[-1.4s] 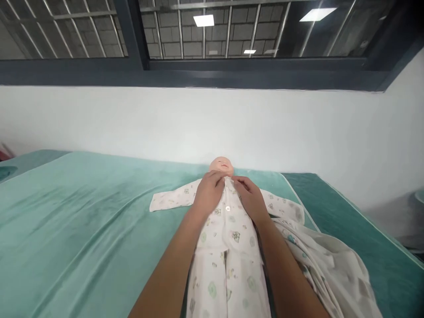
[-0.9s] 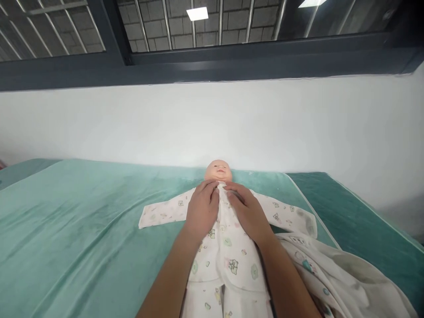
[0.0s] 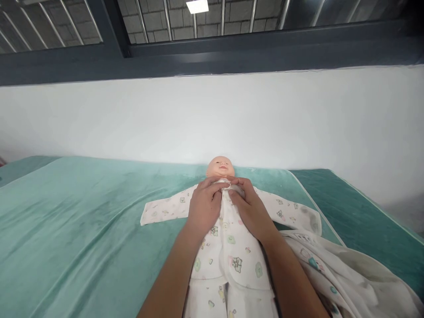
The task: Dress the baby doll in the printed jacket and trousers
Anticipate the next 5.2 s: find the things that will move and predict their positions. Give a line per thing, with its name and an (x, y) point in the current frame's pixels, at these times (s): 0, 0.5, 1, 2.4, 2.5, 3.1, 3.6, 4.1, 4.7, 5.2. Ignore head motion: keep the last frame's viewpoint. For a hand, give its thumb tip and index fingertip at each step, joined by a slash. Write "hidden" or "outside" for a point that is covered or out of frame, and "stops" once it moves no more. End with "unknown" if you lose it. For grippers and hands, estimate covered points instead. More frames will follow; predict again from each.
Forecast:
left hand: (216, 190)/(231, 186) (218, 191)/(224, 191) (219, 202)/(228, 196) (218, 202)/(228, 200) (218, 202)/(228, 201) (217, 203)/(228, 203) (216, 204)/(231, 202) (215, 206)/(232, 209) (214, 203)/(223, 208) (228, 224)/(228, 228)
right hand: (232, 191)/(230, 182) (237, 192)/(232, 199) (240, 202)/(230, 202) (234, 207)/(227, 203) (235, 206)/(228, 206) (233, 207)/(226, 206) (235, 207)/(230, 208) (241, 204)/(236, 207) (236, 205)/(230, 208) (231, 215)/(233, 228)

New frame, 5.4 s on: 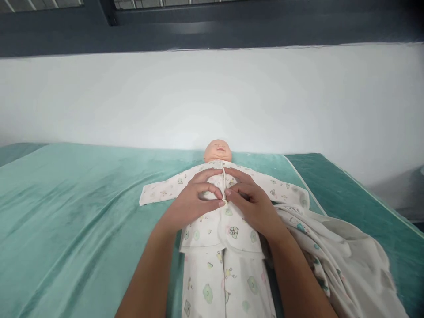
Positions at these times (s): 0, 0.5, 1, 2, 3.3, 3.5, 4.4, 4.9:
baby doll with white cloth body: (222, 216) (222, 216) (222, 216) (222, 216) (222, 216) (222, 216) (222, 216) (217, 202)
white printed baby jacket: (223, 210) (222, 212) (222, 212) (219, 210) (263, 209) (260, 213) (180, 211) (183, 214)
left hand: (226, 201)/(224, 205) (225, 201)/(221, 207) (223, 201)/(224, 206) (228, 187)/(220, 192) (184, 175)/(184, 170) (190, 177)/(190, 171) (173, 179)/(175, 175) (171, 180)/(174, 176)
right hand: (227, 191)/(226, 202) (227, 201)/(226, 203) (224, 205)/(227, 203) (248, 180)/(252, 185) (258, 173)/(257, 167) (243, 173)/(241, 166) (188, 180)/(187, 178) (185, 187)/(185, 181)

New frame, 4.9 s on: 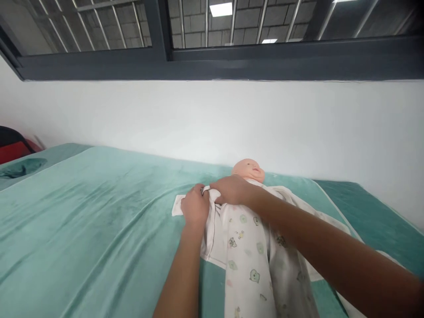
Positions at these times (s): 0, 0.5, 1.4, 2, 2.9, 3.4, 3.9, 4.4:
baby doll with white cloth body: (255, 223) (274, 224) (256, 220) (256, 220) (242, 215) (241, 216) (232, 214) (231, 217)
white printed baby jacket: (213, 228) (220, 230) (211, 231) (299, 232) (295, 230) (298, 233) (290, 225) (296, 228)
left hand: (203, 192)/(205, 188) (194, 200)/(200, 195) (203, 200)/(207, 190) (293, 206)/(290, 215) (279, 204)/(280, 204) (287, 206)/(289, 205) (271, 185)/(274, 186) (276, 195)/(281, 194)
right hand: (218, 201)/(216, 195) (235, 190)/(234, 187) (285, 204)/(283, 194) (296, 200)/(294, 199) (306, 201)/(300, 197) (307, 202)/(301, 196) (318, 199)/(316, 193) (320, 198)/(313, 190)

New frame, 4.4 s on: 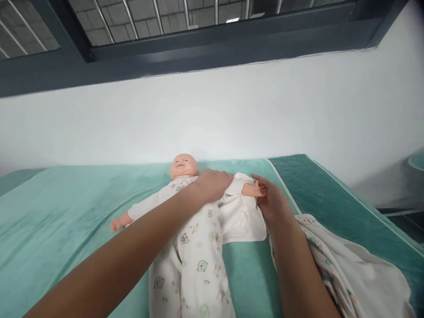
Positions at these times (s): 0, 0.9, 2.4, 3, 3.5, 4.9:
baby doll with white cloth body: (185, 216) (192, 214) (192, 214) (190, 228) (190, 225) (181, 245)
white printed baby trousers: (191, 262) (183, 252) outside outside outside outside
left hand: (219, 187)/(225, 186) (175, 193)/(176, 188) (171, 235)/(163, 248) (172, 296)/(166, 280) (174, 260)/(172, 255) outside/(177, 316)
right hand: (256, 182)/(253, 176) (200, 195)/(201, 187) (207, 244)/(216, 239) (218, 254)/(214, 252) (212, 268)/(223, 279) (216, 292)/(220, 305)

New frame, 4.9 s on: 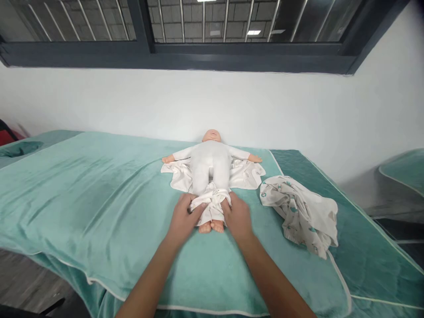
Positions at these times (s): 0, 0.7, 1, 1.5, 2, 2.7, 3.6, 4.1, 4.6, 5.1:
baby doll with white cloth body: (211, 162) (211, 162) (211, 162) (211, 162) (211, 162) (211, 162) (211, 162) (211, 163) (177, 147) (140, 152)
white printed baby trousers: (211, 206) (213, 212) (215, 223) (216, 247) (218, 247) (206, 229) (176, 225) (180, 220) stops
left hand: (202, 205)/(200, 206) (212, 231)/(203, 211) (203, 229)/(203, 219) (198, 252)/(191, 249) (206, 204)/(191, 213) (179, 137)/(160, 168) (179, 190)/(171, 189) unknown
right hand: (224, 198)/(225, 206) (218, 237)/(219, 213) (225, 232)/(223, 221) (269, 294)/(252, 263) unknown

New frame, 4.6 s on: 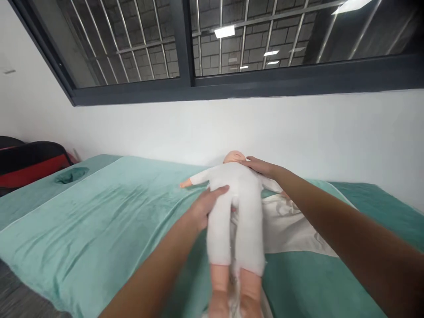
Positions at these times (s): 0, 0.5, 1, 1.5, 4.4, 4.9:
baby doll with white cloth body: (235, 189) (180, 185) stops
white printed baby jacket: (288, 225) (288, 225) (288, 225) (355, 302) hidden hidden
white printed baby trousers: (235, 296) (235, 296) (235, 296) outside hidden hidden
left hand: (228, 185)/(233, 191) (173, 186)/(179, 196) (208, 246)/(204, 247) (289, 273)/(298, 273) unknown

